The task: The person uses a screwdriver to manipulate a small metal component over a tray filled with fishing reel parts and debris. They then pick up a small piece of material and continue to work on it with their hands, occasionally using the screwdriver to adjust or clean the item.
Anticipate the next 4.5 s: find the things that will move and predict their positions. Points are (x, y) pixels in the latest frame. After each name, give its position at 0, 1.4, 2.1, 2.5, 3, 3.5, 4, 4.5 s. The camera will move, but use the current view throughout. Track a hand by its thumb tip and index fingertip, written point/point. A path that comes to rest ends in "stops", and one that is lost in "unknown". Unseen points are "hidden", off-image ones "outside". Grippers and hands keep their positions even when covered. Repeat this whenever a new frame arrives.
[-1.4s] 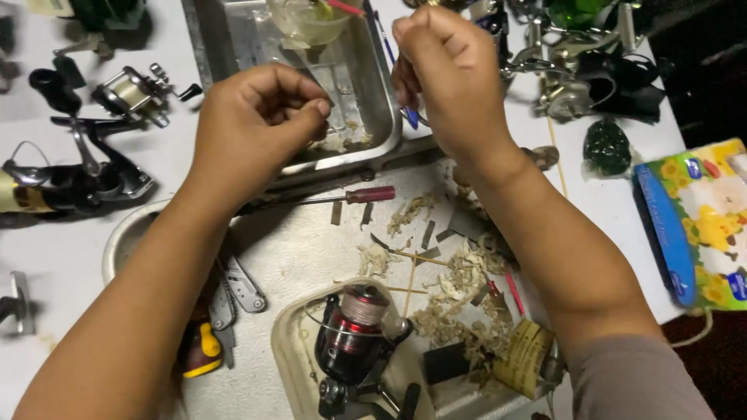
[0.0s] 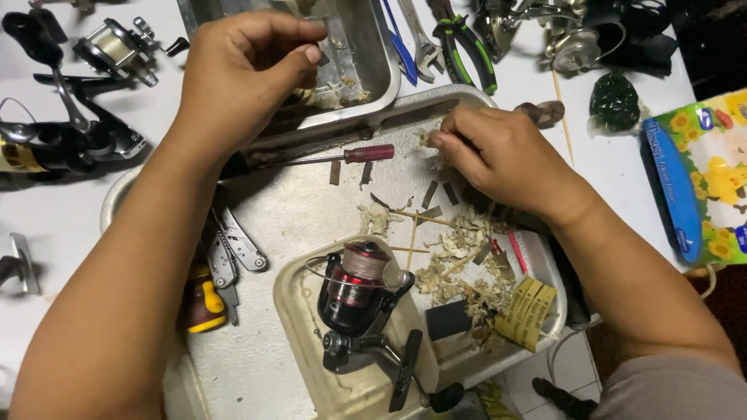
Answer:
screwdriver with magenta handle: (341, 157) (341, 157) (341, 159) (381, 94) (379, 46) outside outside outside
small metal ring component: (319, 45) hidden hidden outside (314, 22) (314, 14) (336, 42) outside
left hand: (317, 50)/(322, 35) (289, 25)/(290, 35) outside outside (309, 20)/(313, 6) (309, 24)/(316, 3) (333, 49)/(338, 29) (260, 2)/outside
right hand: (437, 141)/(450, 146) (443, 169)/(440, 168) (355, 162)/(372, 154) (398, 105)/(394, 98) (330, 80)/(327, 66) outside outside outside

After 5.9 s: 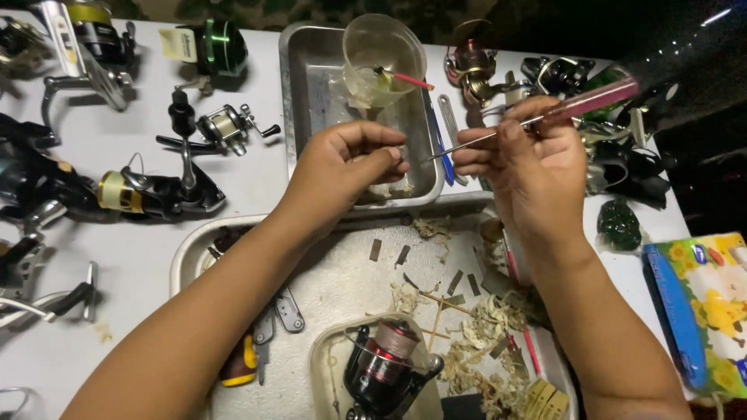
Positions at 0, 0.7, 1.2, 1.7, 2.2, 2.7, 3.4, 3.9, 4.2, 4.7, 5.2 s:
screwdriver with magenta handle: (537, 119) (542, 149) (526, 159) (534, 174) (541, 184) (546, 189) (549, 188) (553, 189) (557, 181) (549, 169) (538, 163)
small metal ring component: (402, 150) (415, 177) (412, 184) (411, 178) (422, 171) (426, 172) (428, 175) (430, 183) (426, 180) (423, 185) (417, 187)
left hand: (398, 151)/(404, 143) (409, 181)/(418, 172) (406, 186)/(407, 155) (411, 182)/(414, 154) (419, 175)/(415, 136) (422, 177)/(418, 139) (425, 180)/(418, 141) (422, 188)/(421, 144) (419, 187)/(425, 155) (417, 188)/(427, 178) (416, 188)/(426, 181)
right hand: (507, 122)/(508, 119) (492, 160)/(509, 150) (479, 173)/(496, 159) (479, 178)/(501, 174) (485, 178)/(513, 174) (490, 180)/(520, 178) (489, 182)/(518, 177) (490, 187)/(521, 183) (501, 181)/(532, 172) (489, 175)/(512, 165) (473, 181)/(490, 172)

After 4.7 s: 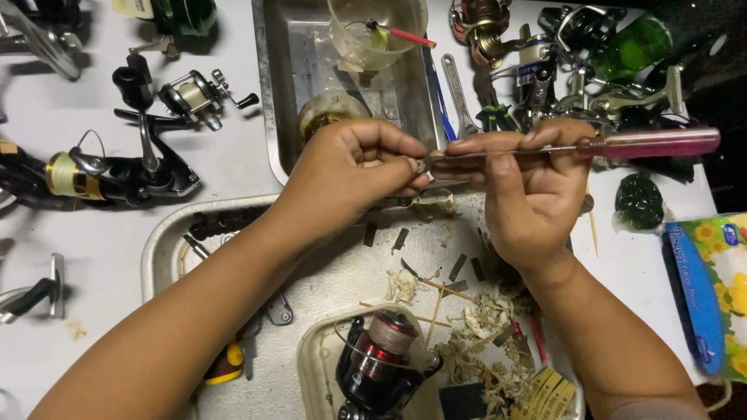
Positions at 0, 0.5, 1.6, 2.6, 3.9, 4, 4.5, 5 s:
screwdriver with magenta handle: (575, 147) (562, 140) (582, 144) (570, 139) (573, 148) (581, 146) (579, 148) (576, 142)
right hand: (501, 154)/(529, 143) (481, 162)/(501, 151) (495, 160)/(520, 150) (487, 156)/(510, 149) (484, 165)/(509, 155) (495, 162)/(521, 150) (491, 163)/(516, 156) (489, 160)/(514, 150)

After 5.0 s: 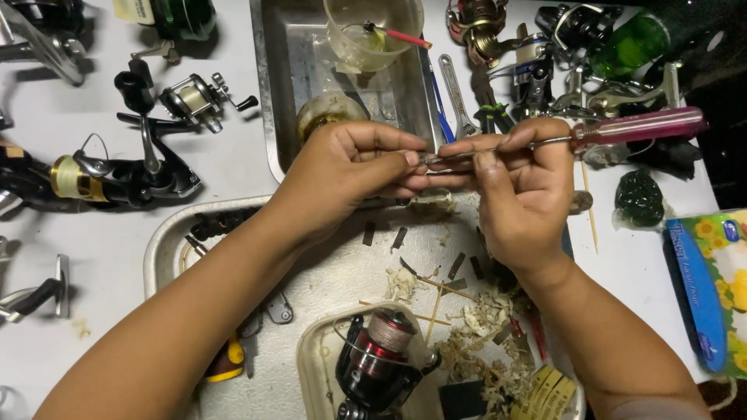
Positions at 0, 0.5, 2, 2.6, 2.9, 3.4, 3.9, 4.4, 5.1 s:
screwdriver with magenta handle: (567, 138) (561, 138) (557, 149) (560, 149) (561, 150) (564, 152) (587, 136) (575, 153) (562, 164)
small metal ring component: (425, 157) (422, 162) (418, 163) (420, 158) (421, 156) (419, 150) (414, 147) (421, 160) (421, 166)
left hand: (415, 164)/(428, 152) (414, 164)/(424, 158) (411, 167)/(422, 160) (412, 161)/(419, 157) (411, 160)/(413, 154) (411, 156)/(413, 150) (409, 154)/(417, 129) (416, 172)/(400, 110) (412, 177)/(410, 120)
right hand: (483, 156)/(507, 146) (479, 157)/(505, 148) (472, 167)/(495, 157) (476, 164)/(499, 157) (479, 163)/(502, 158) (480, 160)/(501, 155) (495, 153)/(516, 121) (485, 160)/(509, 143) (474, 168)/(495, 163)

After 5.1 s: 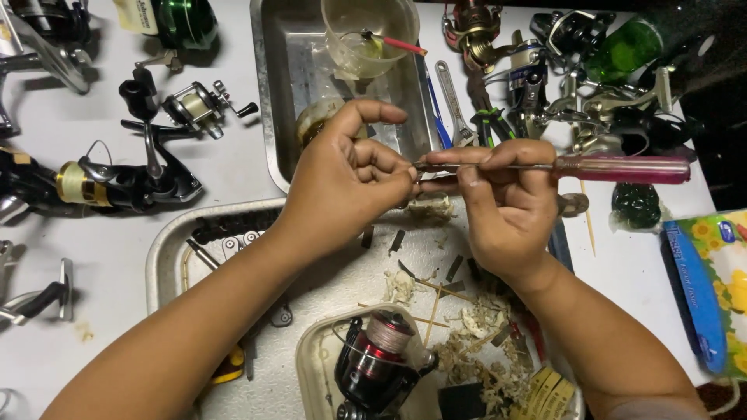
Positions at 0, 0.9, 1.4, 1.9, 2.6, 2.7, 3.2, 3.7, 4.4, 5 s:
screwdriver with magenta handle: (552, 167) (559, 173) (643, 106) (459, 236) (393, 282) stops
small metal ring component: (417, 170) (418, 167) (404, 148) (409, 158) (408, 152) (408, 154) (395, 138) (381, 127) (382, 124) (384, 132)
small dark sandpaper strip: (474, 270) (474, 270) (474, 270) (474, 270) (474, 270) (474, 270) (474, 270) (474, 270) (477, 250) (386, 147)
left hand: (408, 180)/(405, 125) (417, 180)/(413, 131) (403, 152)/(408, 144) (411, 175)/(415, 141) (403, 155)/(400, 152) (402, 157)/(398, 152) (396, 139)/(392, 136) (382, 124)/(382, 118) (381, 131)/(385, 110) (381, 133)/(391, 122)
right hand: (468, 171)/(488, 166) (475, 173)/(499, 166) (532, 138)/(541, 119) (501, 262)/(480, 240) (438, 299)/(438, 292) (440, 285)/(437, 283) (498, 231)/(459, 197) (485, 264)/(480, 254) (478, 254)/(479, 248) (384, 151)/(391, 96)

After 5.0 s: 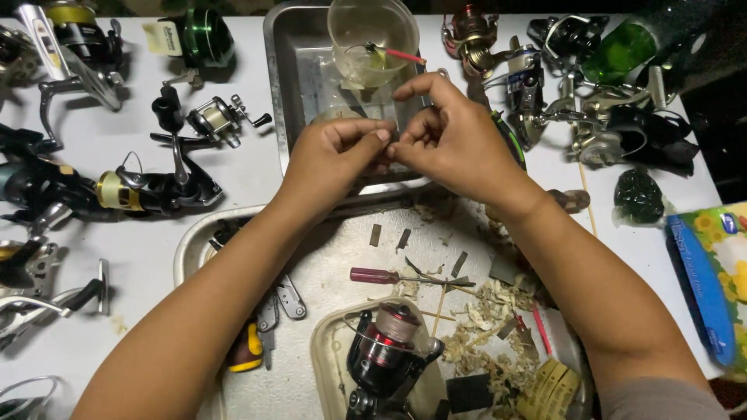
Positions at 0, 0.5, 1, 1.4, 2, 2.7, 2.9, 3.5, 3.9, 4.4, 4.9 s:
small metal ring component: (389, 135) (387, 134) (392, 136) (387, 132) (393, 135) (397, 142) (396, 142) (396, 146) (391, 144) (396, 150) (382, 129)
small dark sandpaper strip: (391, 149) (396, 139) (398, 136) (395, 136) (408, 131) (402, 140) (401, 141) (398, 145) (396, 147) (400, 145) (405, 143)
left hand: (387, 136)/(395, 126) (384, 137)/(389, 112) (388, 138)/(397, 118) (381, 129)/(391, 119) (392, 139)/(395, 127) (392, 146)/(401, 128) (399, 149)/(399, 124) (397, 154)/(396, 132) (384, 146)/(396, 133) (385, 156)/(394, 124) (382, 132)/(393, 109)
right hand: (389, 153)/(394, 103) (404, 145)/(393, 109) (403, 141)/(397, 130) (405, 140)/(395, 131) (407, 140)/(411, 133) (407, 145)/(402, 149) (402, 154)/(396, 149) (404, 145)/(398, 132) (399, 153)/(397, 135) (390, 164)/(395, 139) (408, 150)/(407, 142)

